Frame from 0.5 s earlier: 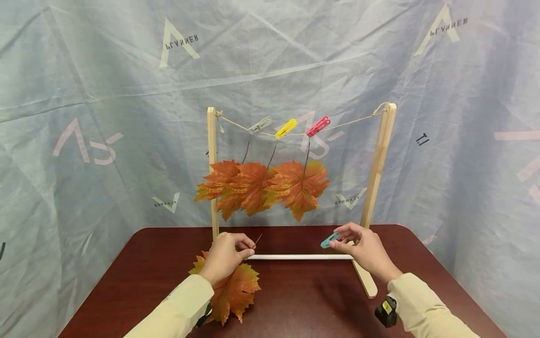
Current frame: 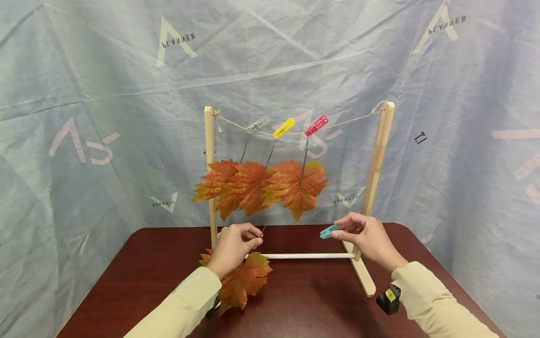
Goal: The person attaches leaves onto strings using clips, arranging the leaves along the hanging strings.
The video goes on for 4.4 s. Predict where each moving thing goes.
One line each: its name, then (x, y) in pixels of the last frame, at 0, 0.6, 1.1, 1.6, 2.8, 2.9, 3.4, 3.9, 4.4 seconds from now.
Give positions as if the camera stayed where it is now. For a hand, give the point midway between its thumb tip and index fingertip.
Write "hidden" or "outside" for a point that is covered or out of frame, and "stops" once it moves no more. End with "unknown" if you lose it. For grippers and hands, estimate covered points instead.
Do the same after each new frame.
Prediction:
orange maple leaf: (241, 277) (255, 270) (265, 261) (279, 249) (310, 220) (313, 218) (326, 207) (336, 192) (340, 189)
turquoise clothespin: (330, 231) (330, 222) (331, 210) (336, 197) (351, 158) (351, 154) (355, 134) (357, 117) (353, 115)
left hand: (272, 238) (286, 230) (294, 220) (307, 208) (332, 176) (334, 173) (344, 160) (350, 144) (350, 139)
right hand: (342, 229) (344, 218) (345, 207) (350, 194) (366, 154) (367, 150) (371, 129) (372, 112) (367, 110)

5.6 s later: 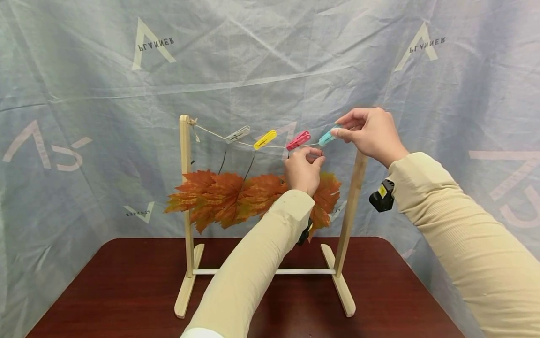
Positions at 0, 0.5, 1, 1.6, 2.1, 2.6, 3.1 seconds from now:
orange maple leaf: (321, 197) (324, 195) (319, 190) (315, 192) (309, 196) stops
left hand: (333, 154) (334, 152) (333, 154) (328, 156) (321, 160) (299, 174) (278, 188)
right hand: (343, 130) (344, 129) (343, 132) (348, 130) (349, 144) (339, 171) (327, 190)

